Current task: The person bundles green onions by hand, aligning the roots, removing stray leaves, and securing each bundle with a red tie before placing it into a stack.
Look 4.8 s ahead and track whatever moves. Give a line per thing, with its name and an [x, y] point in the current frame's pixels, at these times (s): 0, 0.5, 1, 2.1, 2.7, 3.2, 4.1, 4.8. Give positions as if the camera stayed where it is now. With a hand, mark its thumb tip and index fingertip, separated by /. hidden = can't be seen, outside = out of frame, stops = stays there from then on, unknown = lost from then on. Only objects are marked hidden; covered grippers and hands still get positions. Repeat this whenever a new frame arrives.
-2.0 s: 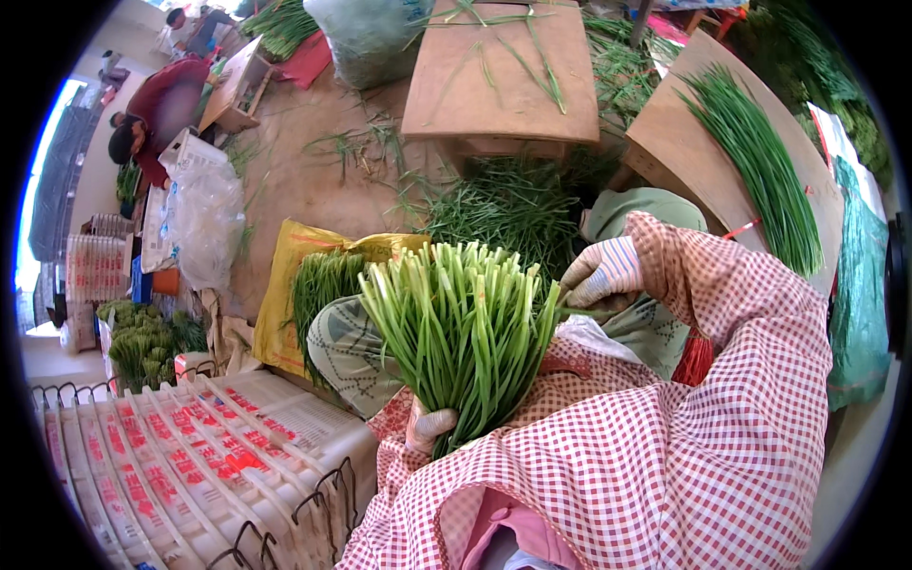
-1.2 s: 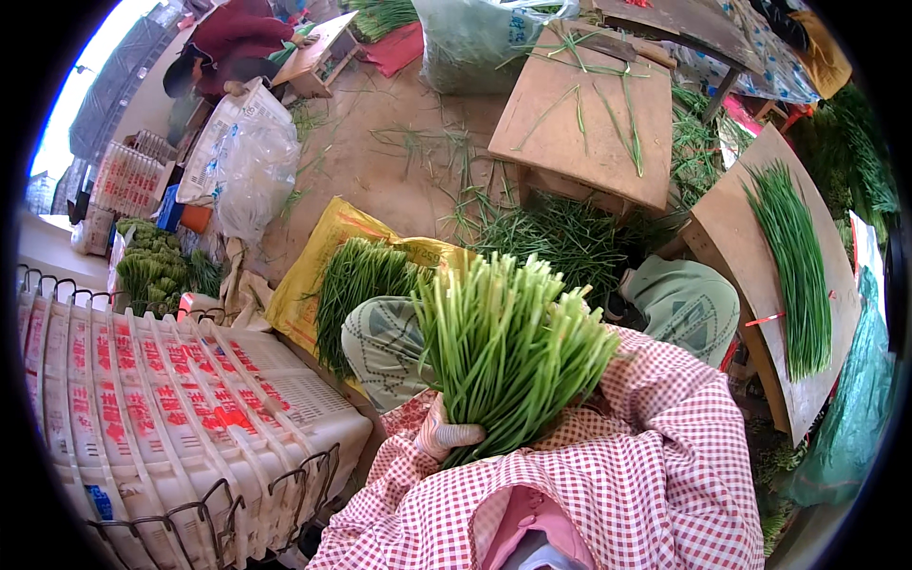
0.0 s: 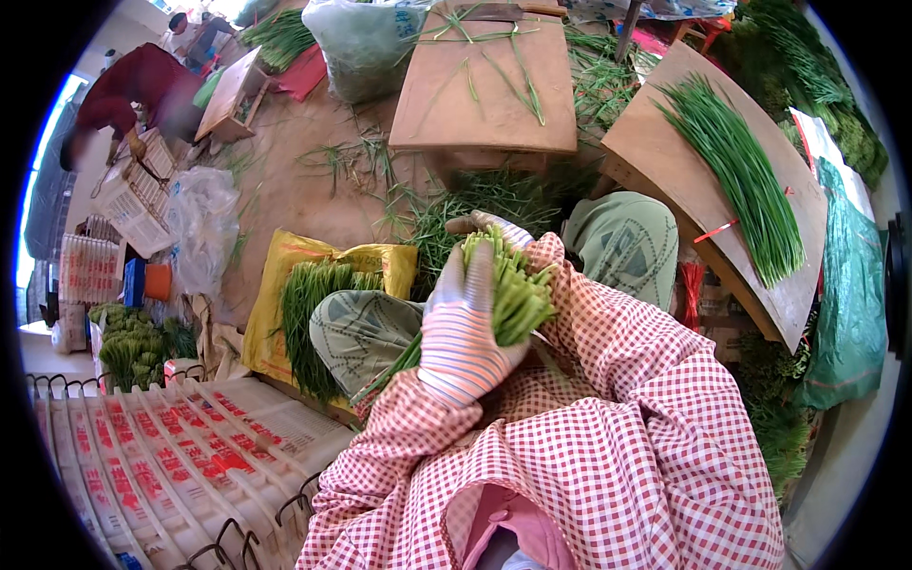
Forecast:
bunch of green onions: [506, 306] [474, 337] [478, 327] [471, 324] [468, 323] [476, 318] [443, 338] [446, 343]
left hand: [522, 338]/[480, 236] [490, 308]/[464, 255] [492, 371]/[477, 284] [472, 344]/[479, 310] [482, 341]/[476, 303] [478, 341]/[477, 304] [460, 384]/[441, 306] [442, 321]/[459, 283]
right hand: [471, 209]/[448, 230] [481, 226]/[459, 227] [481, 236]/[465, 241] [528, 228]/[526, 216] [490, 291]/[504, 270] [549, 100]/[551, 91] [497, 354]/[447, 228] [437, 358]/[418, 270]

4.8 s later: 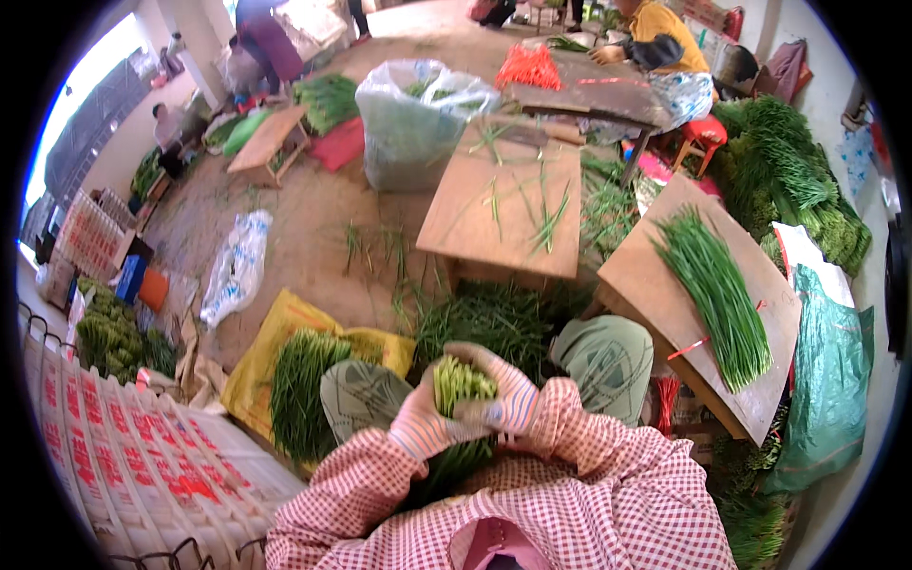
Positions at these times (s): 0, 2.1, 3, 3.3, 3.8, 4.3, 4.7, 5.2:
bunch of green onions: [460, 413] [428, 365] [547, 272] [501, 271] [498, 197] [563, 152] [536, 160] [446, 264]
left hand: [460, 396]/[473, 371] [364, 395]/[437, 358] [535, 312]/[559, 316] [500, 310]/[519, 313] [524, 297]/[501, 238] [538, 171]/[564, 187] [525, 188]/[550, 200] [484, 302]/[476, 275]
right hand: [459, 419]/[447, 354] [418, 494]/[392, 483] [557, 291]/[552, 282] [499, 296]/[500, 296] [483, 254]/[485, 210] [534, 215]/[540, 183] [514, 213]/[518, 183] [450, 315]/[453, 274]

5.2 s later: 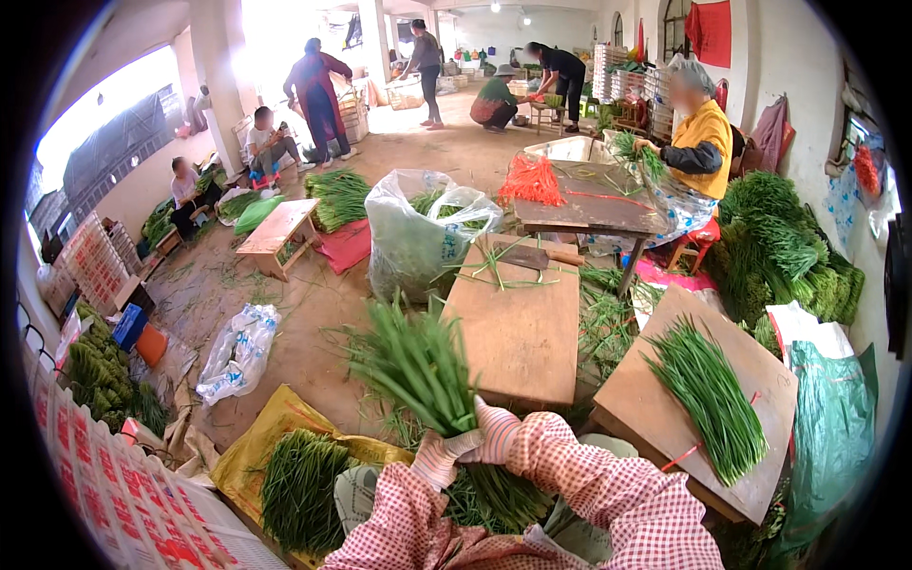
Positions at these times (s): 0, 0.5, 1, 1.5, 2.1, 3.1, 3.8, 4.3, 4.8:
bunch of green onions: [439, 399] [392, 467] [382, 478] [360, 453] [386, 499] [344, 492] [350, 485] [335, 478] [367, 477]
left hand: [476, 439]/[468, 409] [417, 480]/[420, 450] [339, 452]/[344, 433] [284, 430]/[297, 416] [316, 477]/[330, 441] [291, 476]/[294, 430] [283, 468]/[294, 438] [275, 458]/[278, 420] [326, 455]/[329, 415]
right hand: [442, 447]/[446, 404] [424, 533]/[412, 445] [485, 531]/[471, 468] [550, 519]/[546, 502] [532, 525]/[524, 499] [501, 523]/[492, 509] [457, 495]/[452, 475] [525, 521]/[522, 510] [457, 490]/[452, 481]

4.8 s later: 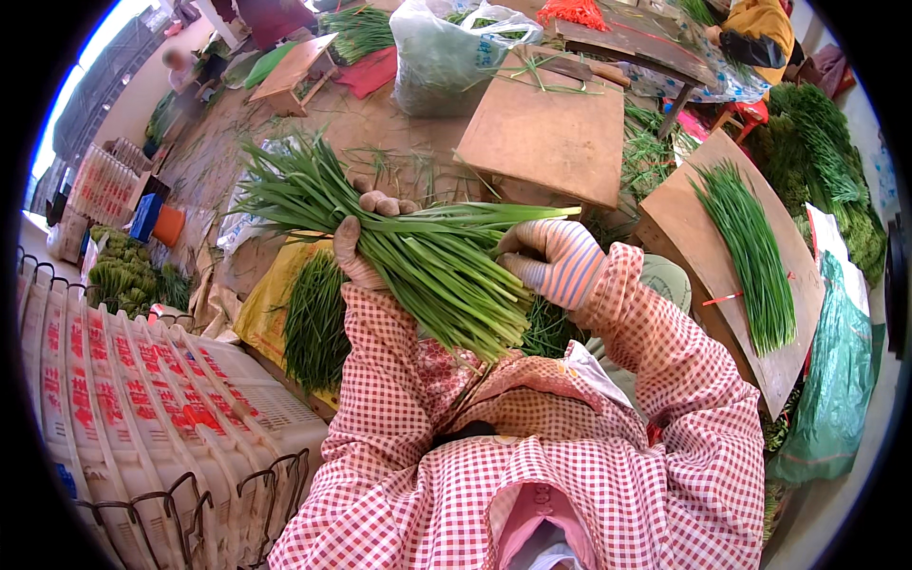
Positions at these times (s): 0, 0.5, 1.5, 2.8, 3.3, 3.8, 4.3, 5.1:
bunch of green onions: [402, 249] [391, 225] [397, 245] [441, 271] [462, 258] [514, 207] [548, 191] [531, 192]
left hand: [355, 220]/[363, 178] [347, 195]/[347, 182] [381, 216]/[381, 187] [452, 266]/[453, 235] [459, 279]/[475, 268] [524, 278]/[524, 252] [548, 245]/[537, 234] [545, 269]/[541, 244]
right hand: [506, 266]/[500, 256] [587, 327]/[586, 320] [505, 292]/[498, 280] [507, 387]/[498, 291] [499, 394]/[487, 320] [524, 305]/[529, 247] [547, 247]/[552, 237] [541, 252]/[529, 242]

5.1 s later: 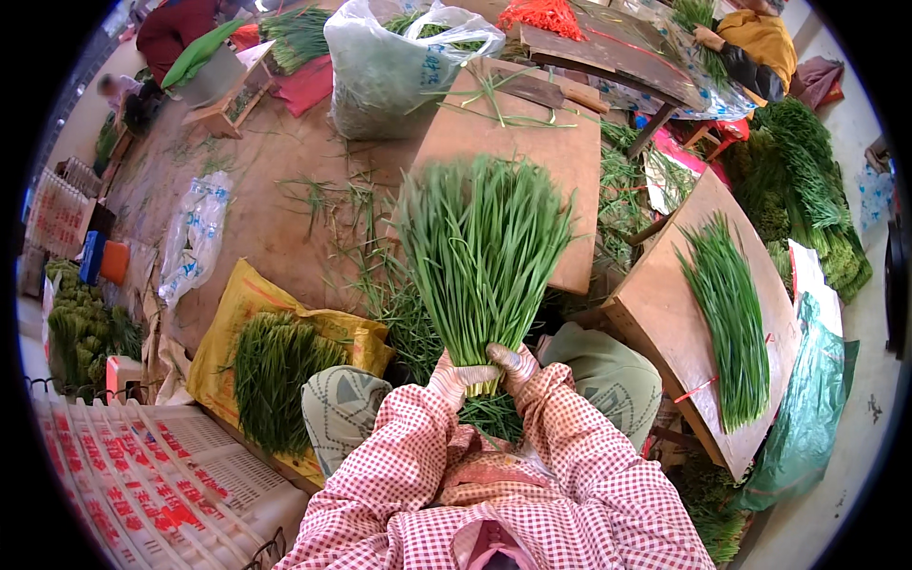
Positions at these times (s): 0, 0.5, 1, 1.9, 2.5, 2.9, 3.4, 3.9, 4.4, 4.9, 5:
bunch of green onions: [480, 271] [405, 274] [342, 397] [357, 360] [350, 361] [372, 363] [374, 369] [415, 421] [416, 429] [422, 417] [425, 418]
left hand: [497, 372]/[492, 335] [425, 431]/[408, 380] [355, 498]/[343, 453] [366, 486]/[348, 441] [356, 473]/[346, 435] [338, 458]/[348, 426] [352, 468]/[335, 432] [342, 494]/[325, 467] [336, 487]/[336, 466] [345, 489]/[333, 462] [346, 487]/[334, 460]
right hand: [492, 351]/[479, 327] [403, 424]/[383, 374] [359, 439]/[345, 410] [404, 416]/[415, 345] [405, 350]/[417, 336] [553, 285]/[550, 281] [495, 354]/[495, 338] [638, 326]/[622, 320] [485, 411]/[478, 384] [584, 359]/[567, 339] [574, 410]/[553, 366]

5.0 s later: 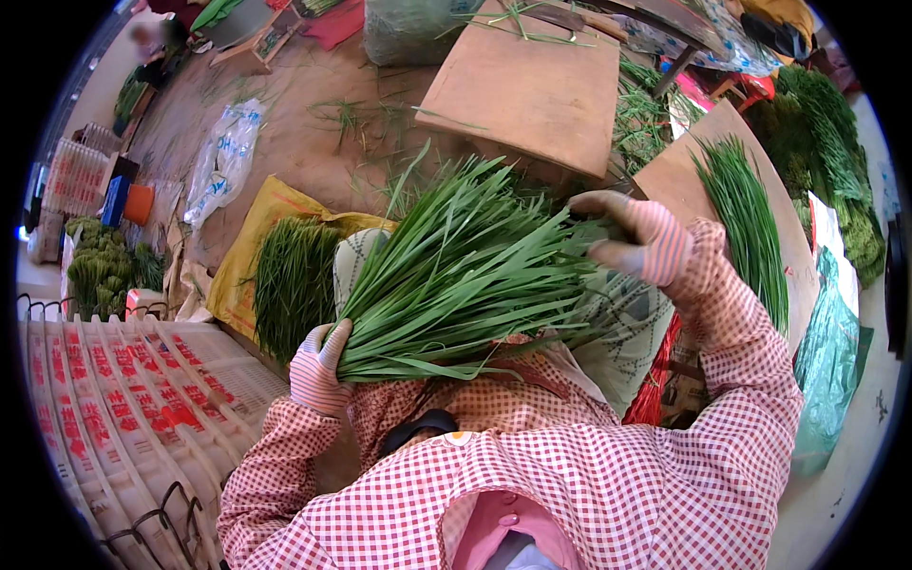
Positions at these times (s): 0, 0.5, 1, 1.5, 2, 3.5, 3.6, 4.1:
bunch of green onions: [445, 285] [446, 278] [441, 281] [342, 253] [308, 229] [763, 245] [759, 241] [763, 248]
left hand: [355, 363]/[346, 321] [352, 362]/[353, 307] [370, 350]/[367, 301] [345, 343]/[354, 317] [335, 323]/[346, 283] [729, 337]/[733, 311] [736, 346]/[747, 324] [745, 292]/[783, 272]
right hand: [594, 249]/[573, 208] [600, 176]/[594, 175] [540, 265]/[542, 245] [475, 354]/[480, 339] [336, 325]/[359, 269] [765, 325]/[786, 284] [762, 324]/[783, 284] [758, 319]/[782, 291]

